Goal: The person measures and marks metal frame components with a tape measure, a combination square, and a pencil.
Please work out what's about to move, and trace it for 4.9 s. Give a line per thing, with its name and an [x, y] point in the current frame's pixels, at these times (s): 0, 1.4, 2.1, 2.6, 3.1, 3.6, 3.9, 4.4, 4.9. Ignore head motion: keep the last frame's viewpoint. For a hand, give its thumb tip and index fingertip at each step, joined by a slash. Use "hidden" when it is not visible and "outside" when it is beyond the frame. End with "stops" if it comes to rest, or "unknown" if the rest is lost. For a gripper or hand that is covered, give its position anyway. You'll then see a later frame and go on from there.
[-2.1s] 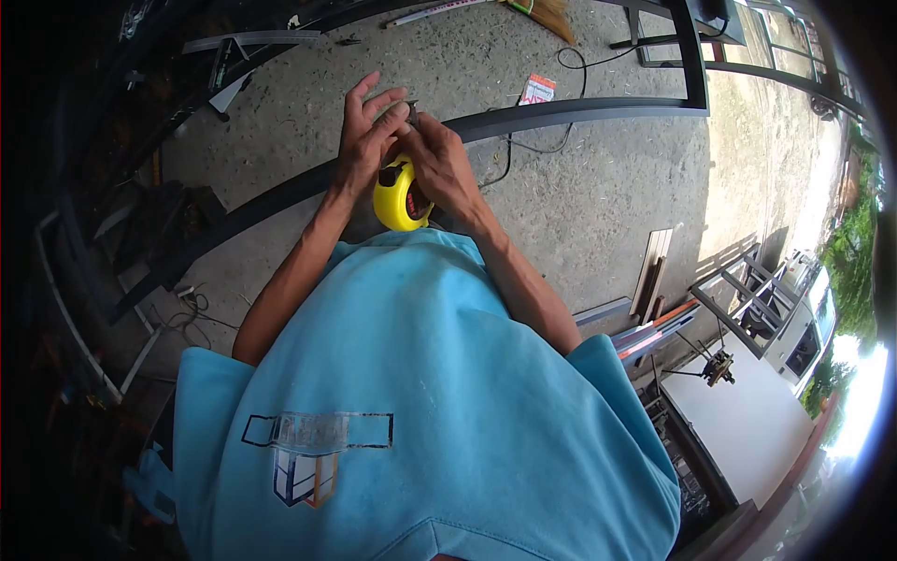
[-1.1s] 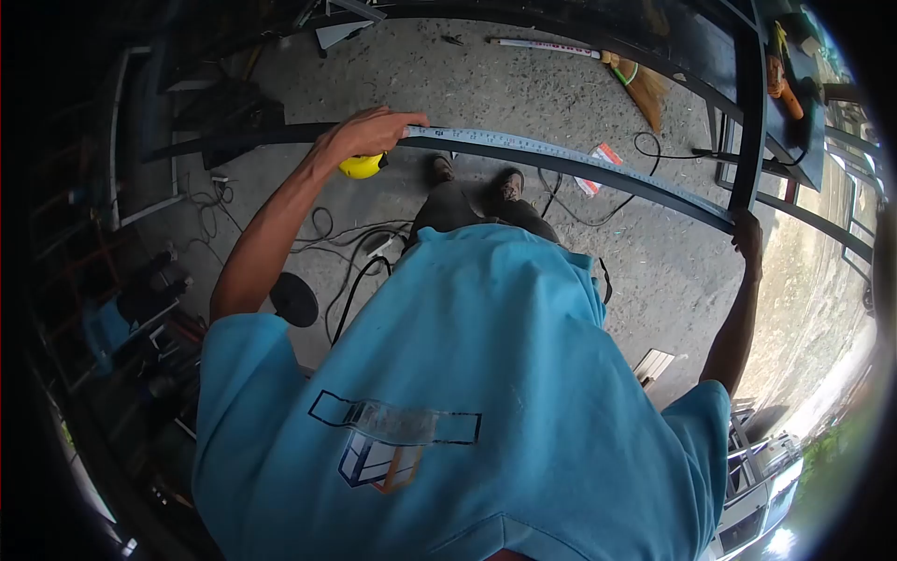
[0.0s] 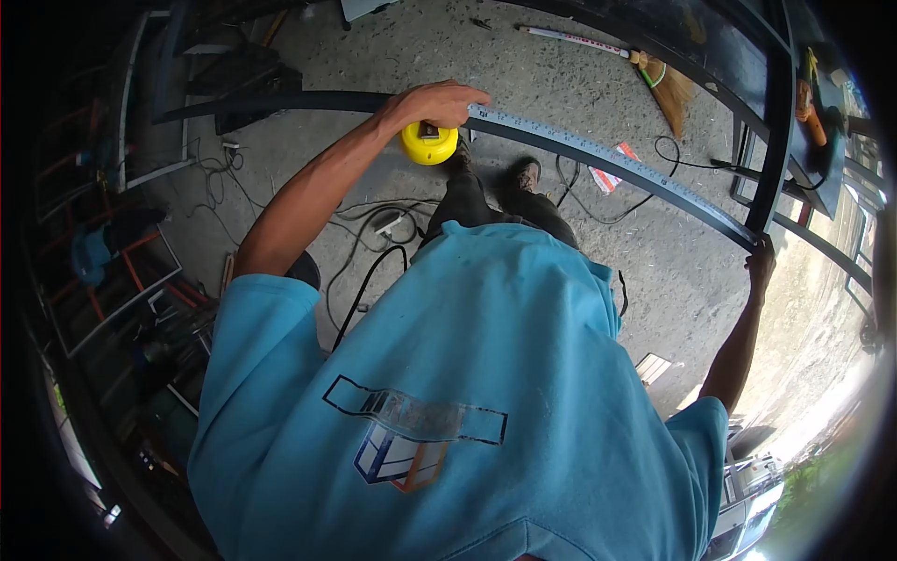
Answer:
yellow tape measure: [429, 142] [432, 137] [431, 134] [430, 134] [431, 132] [430, 133] [353, 186] [461, 204] [465, 167]
left hand: [458, 115]/[484, 101] [461, 117]/[486, 108] [461, 117]/[487, 107] [461, 117]/[488, 105] [461, 117]/[487, 106] [463, 116]/[486, 105] [405, 149]/[404, 146] [493, 139]/[485, 126] [324, 84]/[333, 82]
right hand: [761, 239]/[756, 229] [562, 235]/[564, 230] [555, 258]/[557, 251] [556, 251]/[560, 245] [555, 252]/[558, 245] [562, 251]/[564, 242] [596, 229]/[592, 229] [508, 107]/[455, 114] [465, 141]/[460, 140]

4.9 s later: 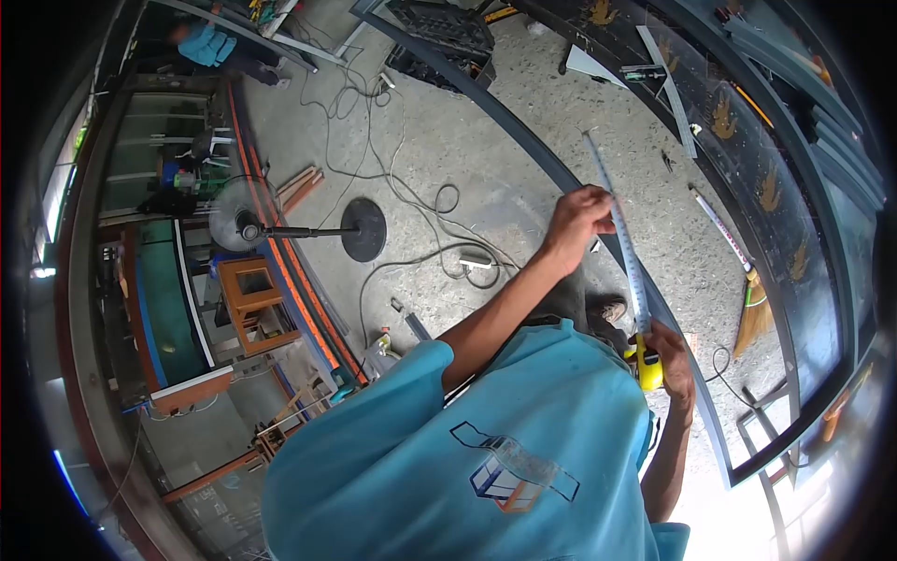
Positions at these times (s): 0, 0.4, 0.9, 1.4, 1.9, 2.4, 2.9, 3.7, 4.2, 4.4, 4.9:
yellow tape measure: [646, 363] [617, 280] [674, 335] [685, 347] [684, 358] [688, 403] [694, 424] [697, 391] [690, 343] stops
left hand: [607, 198]/[613, 203] [512, 121]/[507, 120] [471, 96]/[464, 91] [466, 93]/[460, 90] [462, 92]/[457, 88] [451, 90]/[450, 88] [450, 87]/[451, 86] stops
right hand: [652, 334]/[643, 321] [622, 268]/[619, 278] [682, 369]/[679, 376] [682, 357]/[682, 375] [680, 359]/[680, 373] [684, 371]/[682, 374] [689, 394]/[688, 403] [691, 390]/[691, 398] [694, 391]/[693, 408] [692, 389]/[691, 406] [693, 383]/[693, 401]

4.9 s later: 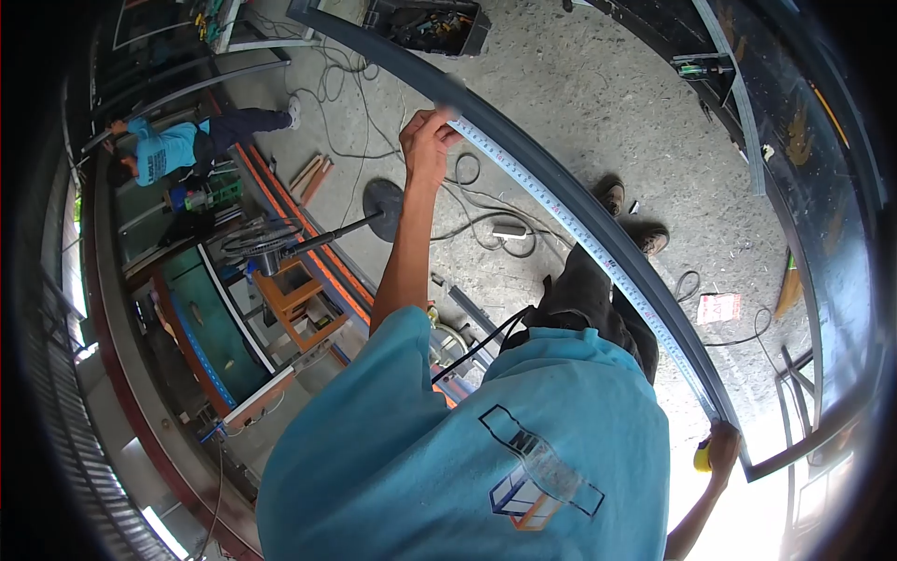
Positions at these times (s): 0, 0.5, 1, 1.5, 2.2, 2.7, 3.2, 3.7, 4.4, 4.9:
yellow tape measure: [705, 454] [710, 460] [707, 461] [708, 458] [708, 457] [710, 457] [709, 456] [709, 473] [590, 359] [459, 206]
left hand: [444, 113]/[445, 111] [429, 102]/[432, 98] [428, 98]/[430, 93] [428, 96]/[429, 92] [432, 96]/[433, 90] [430, 96]/[431, 90] [431, 97]/[432, 90] [438, 104]/[440, 100] [322, 29]/[322, 26] [293, 11]/[295, 10]
right hand: [718, 420]/[716, 433] [718, 423]/[715, 428] [716, 425]/[714, 429] [717, 425]/[715, 427] [714, 425]/[714, 424] [711, 423]/[711, 422] [712, 422]/[711, 422] [714, 426]/[712, 433] [625, 309]/[629, 323] [497, 177]/[509, 195]

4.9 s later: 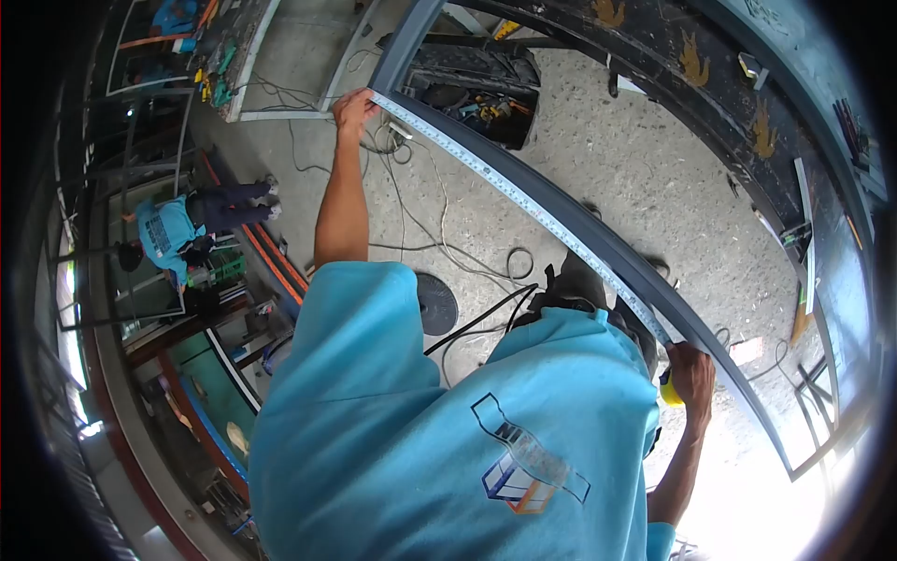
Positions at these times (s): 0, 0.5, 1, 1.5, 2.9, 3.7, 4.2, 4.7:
yellow tape measure: [673, 388] [677, 389] [683, 386] [684, 385] [672, 371] [677, 371] [733, 431] [722, 436]
left hand: [370, 91]/[369, 89] [371, 85]/[369, 86] [368, 85]/[368, 85] [367, 85]/[366, 85] [361, 80]/[365, 80] [717, 314]/[715, 284] [764, 426]/[760, 396] [750, 427]/[749, 402]
right hand: [674, 347]/[676, 357] [680, 348]/[681, 359] [686, 341]/[687, 352] [686, 339]/[687, 350] [687, 340]/[689, 342] [715, 356]/[713, 318] [771, 427]/[760, 396] [739, 443]/[742, 416]

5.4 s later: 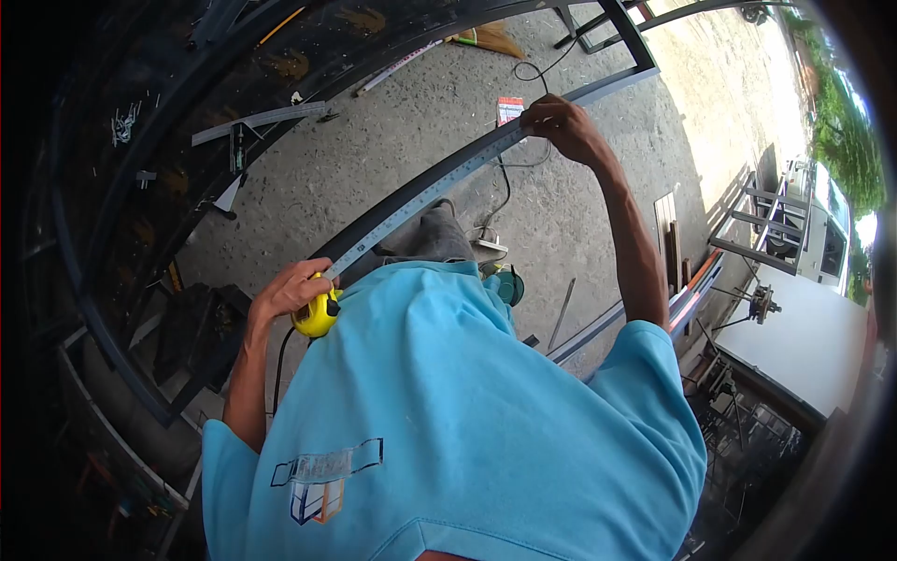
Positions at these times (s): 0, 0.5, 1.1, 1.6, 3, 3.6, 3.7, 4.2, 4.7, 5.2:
yellow tape measure: [317, 310] [369, 275] [398, 240] [399, 246] [213, 418] [218, 408] [211, 406] [205, 396] [257, 413] [277, 417]
yellow pencil: [280, 25] [280, 25] [280, 25] [280, 25] [280, 25] [280, 25] [280, 25] [337, 202] [400, 336] [374, 292]
left hand: [330, 282]/[329, 285] [360, 233]/[357, 219] [396, 193]/[388, 180] [397, 201]/[390, 189] [207, 378]/[211, 380] [197, 378]/[206, 377] [187, 377]/[197, 375] [191, 364]/[205, 371] [268, 389]/[264, 398] [280, 400]/[274, 409]
right hand: [529, 129]/[524, 123] [652, 76]/[645, 72] [655, 63]/[647, 58] [653, 60]/[645, 56] [409, 108]/[409, 101] [294, 133]/[298, 126] [274, 97]/[277, 90] [249, 60]/[254, 50] [400, 343]/[405, 332] [378, 301]/[377, 298]

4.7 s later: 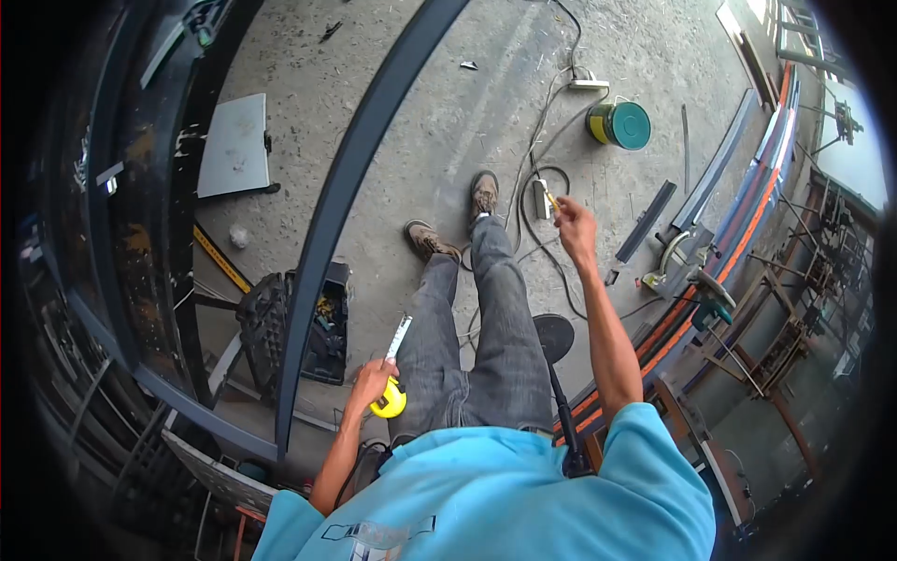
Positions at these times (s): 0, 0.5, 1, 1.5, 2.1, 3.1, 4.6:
yellow tape measure: [388, 398] [419, 392] [424, 398] [417, 392] [419, 388] [372, 471] [383, 436]
yellow pencil: [554, 203] [480, 183] [495, 212] [454, 219] [455, 199] [619, 389] [464, 420]
left hand: [392, 360]/[392, 373] [415, 366]/[411, 381] [423, 369]/[417, 383] [420, 364]/[414, 378] [424, 361]/[418, 378] [428, 493]/[441, 445] [444, 446]/[453, 408]
right hand: [557, 213]/[558, 196] [488, 192]/[486, 190] [498, 211]/[497, 210] [468, 220]/[469, 222] [464, 213]/[461, 207] [590, 409]/[583, 374] [479, 434]/[468, 408]

